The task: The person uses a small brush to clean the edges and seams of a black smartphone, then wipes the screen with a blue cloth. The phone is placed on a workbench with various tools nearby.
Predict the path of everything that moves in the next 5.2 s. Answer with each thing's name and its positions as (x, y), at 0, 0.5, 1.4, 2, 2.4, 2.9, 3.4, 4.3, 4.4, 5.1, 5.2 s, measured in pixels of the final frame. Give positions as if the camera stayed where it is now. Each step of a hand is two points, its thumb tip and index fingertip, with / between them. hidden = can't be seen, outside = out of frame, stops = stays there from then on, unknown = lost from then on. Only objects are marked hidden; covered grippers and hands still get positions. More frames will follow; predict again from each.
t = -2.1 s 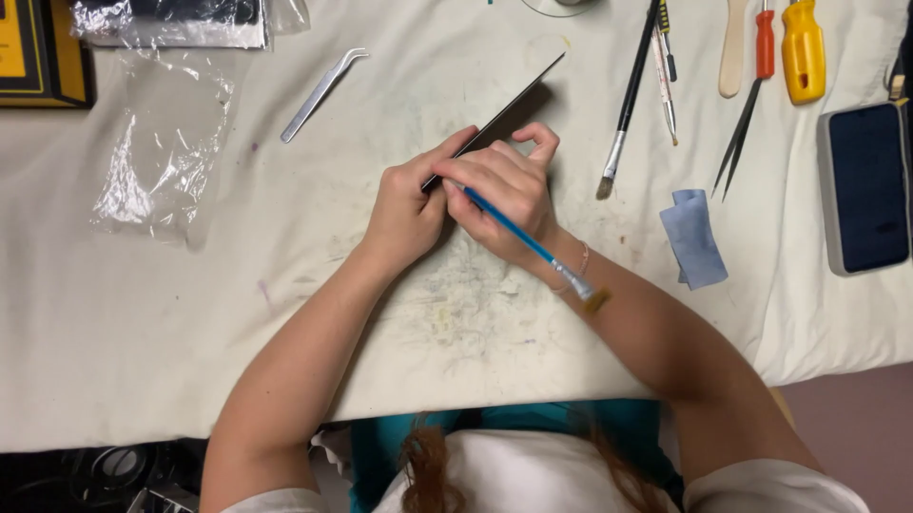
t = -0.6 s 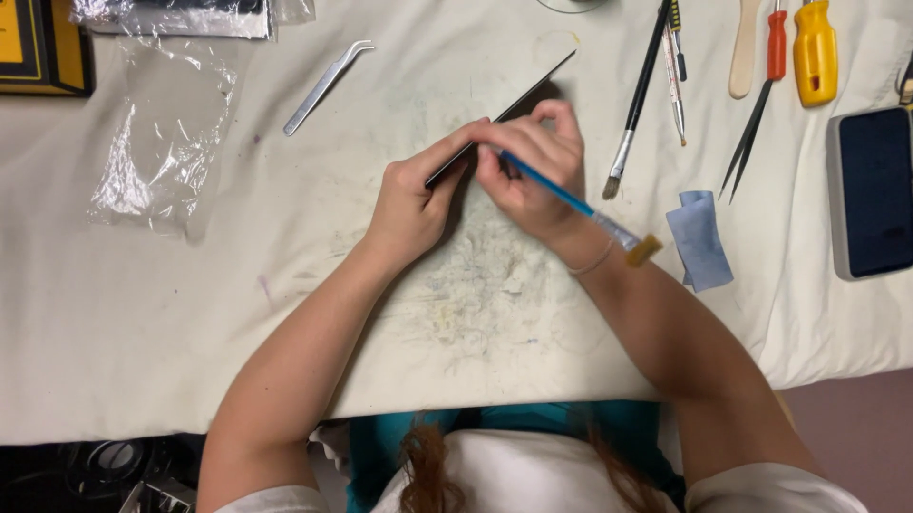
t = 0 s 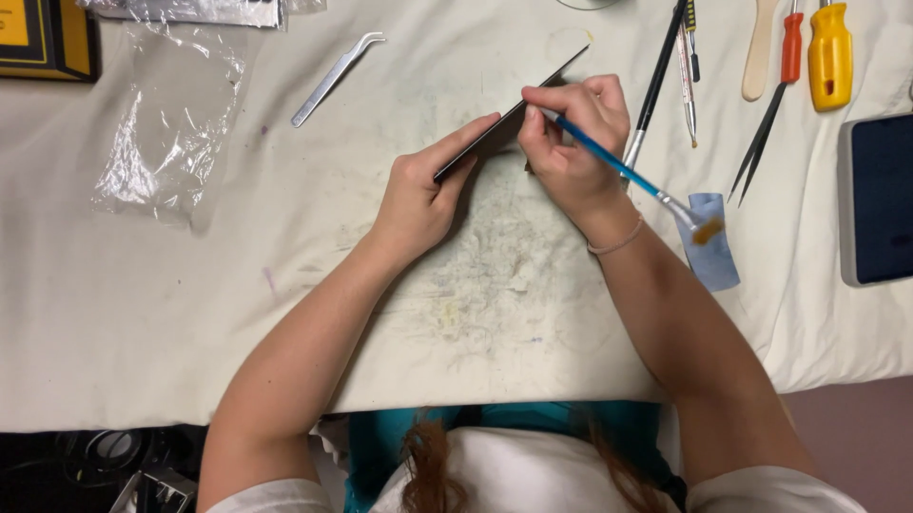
blue-handled brush: (625, 171) (653, 145) (729, 68) (687, 119) (656, 147) (602, 189) (549, 252) (575, 215) (576, 213) (615, 181) (614, 182)
right hand: (537, 103)/(529, 96) (561, 76)/(551, 71) (604, 42)/(595, 40) (570, 71)/(562, 69) (536, 102)/(533, 98) (497, 137)/(494, 132) (452, 183)/(442, 177) (470, 161)/(459, 155) (480, 153)/(468, 149) (524, 111)/(515, 104) (520, 113)/(511, 108)

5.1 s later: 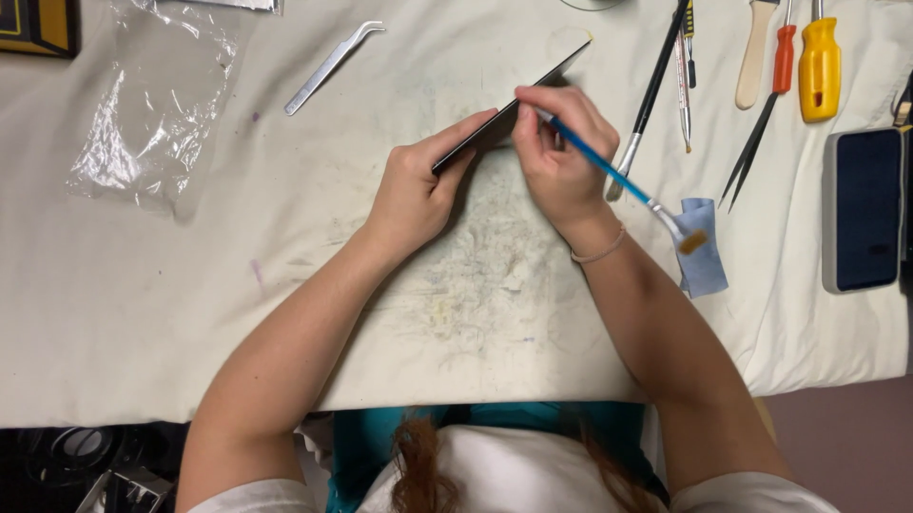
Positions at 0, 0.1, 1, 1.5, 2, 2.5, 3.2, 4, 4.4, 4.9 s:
black smartphone screen panel: (506, 113) (506, 113) (513, 102) (521, 105) (539, 82) (557, 87) (565, 106) (573, 83) stops
blue-handled brush: (616, 175) (616, 176) (644, 144) (694, 90) (660, 139) (748, 110) (855, 52) (769, 194) (771, 196) (751, 221)
left hand: (469, 151)/(492, 115) (469, 151)/(493, 114) (469, 149)/(493, 109) (469, 152)/(491, 116) (502, 104)/(508, 86) (574, 93)/(600, 44) (564, 101)/(610, 37) (564, 98)/(603, 31) (560, 100)/(597, 33) (586, 120)/(601, 33)
right hand: (528, 101)/(519, 94) (524, 104)/(516, 97) (568, 67)/(558, 58) (604, 40)/(598, 30) (618, 49)/(611, 29) (647, 28)/(649, 14) (660, 11)/(629, 26) (577, 100)/(567, 95) (569, 111)/(559, 102) (545, 140)/(533, 130)

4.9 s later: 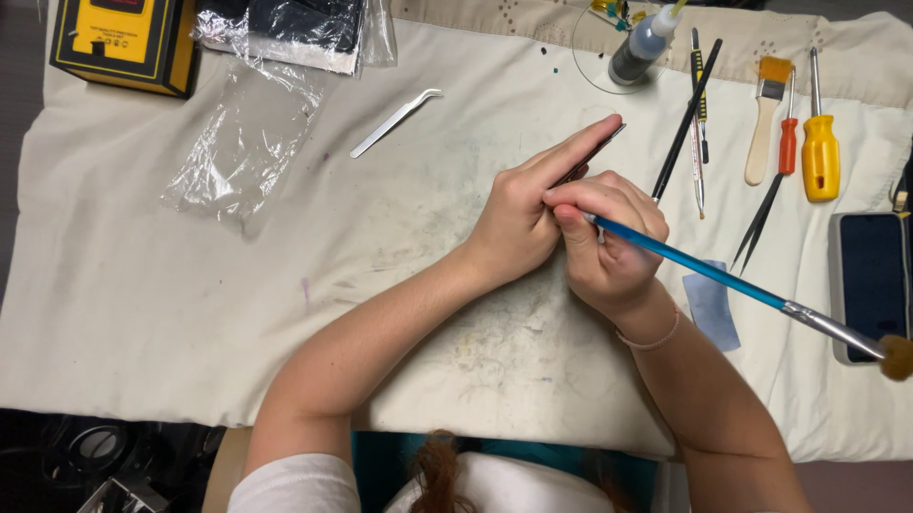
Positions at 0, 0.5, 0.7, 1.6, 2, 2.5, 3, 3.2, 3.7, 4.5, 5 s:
blue-handled brush: (730, 281) (748, 273) (770, 245) (805, 146) (785, 179) (748, 251) (755, 252) (751, 267) (710, 288) (795, 208) (795, 210)
left hand: (594, 187)/(609, 120) (580, 169)/(612, 123) (573, 168)/(609, 126) (577, 166)/(611, 124) (568, 177)/(609, 127) (572, 177)/(611, 126) (575, 180)/(610, 128) (593, 179)/(611, 128) (584, 200)/(617, 128) (578, 160)/(615, 123) (579, 163)/(614, 123)
right hand: (559, 200)/(549, 191) (580, 188)/(567, 179) (598, 165)/(585, 161) (658, 114)/(632, 117) (634, 138)/(619, 137) (604, 165)/(593, 157) (587, 177)/(577, 173) (578, 185)/(568, 182) (555, 203)/(547, 196) (627, 139)/(610, 137) (638, 126)/(624, 126)

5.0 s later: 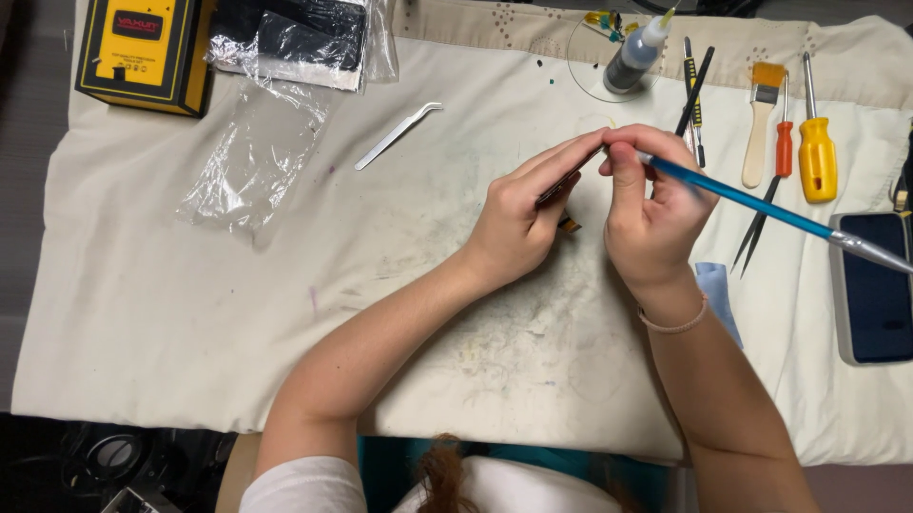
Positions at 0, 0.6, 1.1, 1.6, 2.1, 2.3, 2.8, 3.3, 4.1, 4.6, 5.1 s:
blue-handled brush: (782, 215) (773, 129) (798, 166) (747, 257) (644, 321) (646, 324) (705, 271) (755, 224) (774, 161) (756, 233) (702, 290)
right hand: (624, 135)/(612, 136) (644, 119)/(621, 121) (616, 140)/(600, 145) (570, 181)/(561, 175) (534, 218)/(526, 202) (544, 215)/(538, 197) (583, 171)/(574, 162) (621, 140)/(610, 130) (643, 130)/(622, 123) (606, 154)/(597, 149) (567, 187)/(559, 176)

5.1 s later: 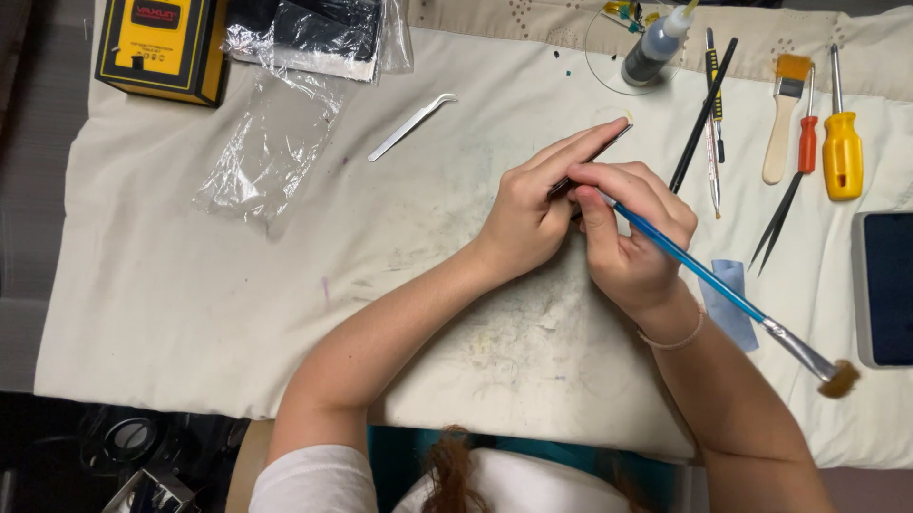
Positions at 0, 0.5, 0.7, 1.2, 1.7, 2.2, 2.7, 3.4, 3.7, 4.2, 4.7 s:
blue-handled brush: (720, 285) (675, 311) (654, 318) (727, 281) (772, 239) (799, 203) (782, 138) (793, 186) (780, 228) (715, 276) (675, 309)
right hand: (582, 177)/(573, 166) (554, 201)/(548, 189) (553, 203)/(544, 189) (575, 186)/(563, 177) (618, 150)/(605, 142) (653, 131)/(634, 124) (658, 120)/(635, 114) (628, 139)/(617, 134) (611, 156)/(599, 148) (579, 180)/(568, 171) (562, 199)/(551, 188)

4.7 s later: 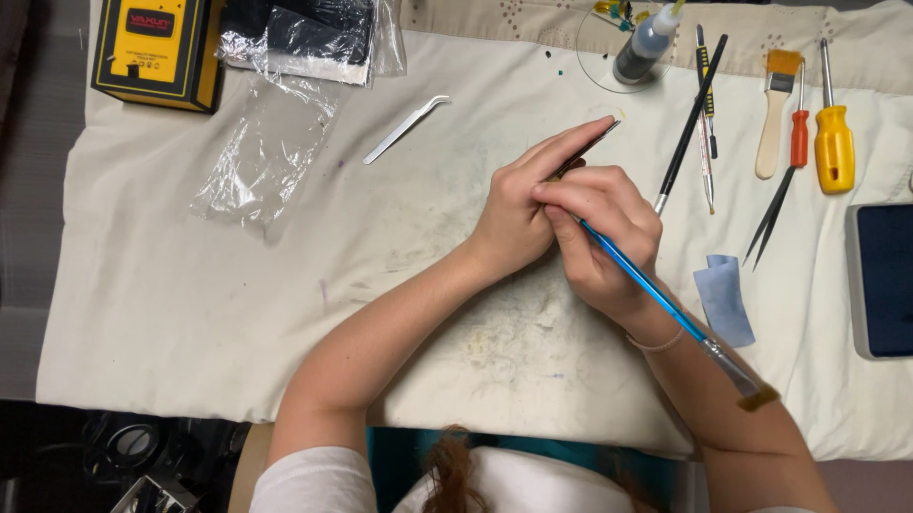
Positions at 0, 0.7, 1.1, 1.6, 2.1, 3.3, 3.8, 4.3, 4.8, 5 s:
black smartphone screen panel: (578, 158) (584, 160) (581, 155) (570, 170) (574, 167) (595, 137) (583, 151) (587, 158) (580, 159) (579, 162)
blue-handled brush: (665, 304) (688, 295) (728, 266) (767, 224) (788, 185) (695, 170) (687, 167) (796, 130) (769, 108) (769, 110)
left hand: (574, 162)/(602, 121) (582, 167)/(608, 128) (569, 163)/(604, 129) (571, 162)/(602, 127) (575, 166)/(608, 128) (541, 165)/(542, 146) (539, 183)/(561, 152) (537, 189)/(563, 164) stops
right hand: (552, 196)/(540, 185) (553, 198)/(545, 187) (578, 168)/(568, 162) (624, 136)/(609, 128) (640, 124)/(622, 119) (693, 95)/(696, 100) (699, 99)/(688, 80) (685, 108)/(672, 108) (661, 105)/(653, 110) (650, 111)/(640, 119)

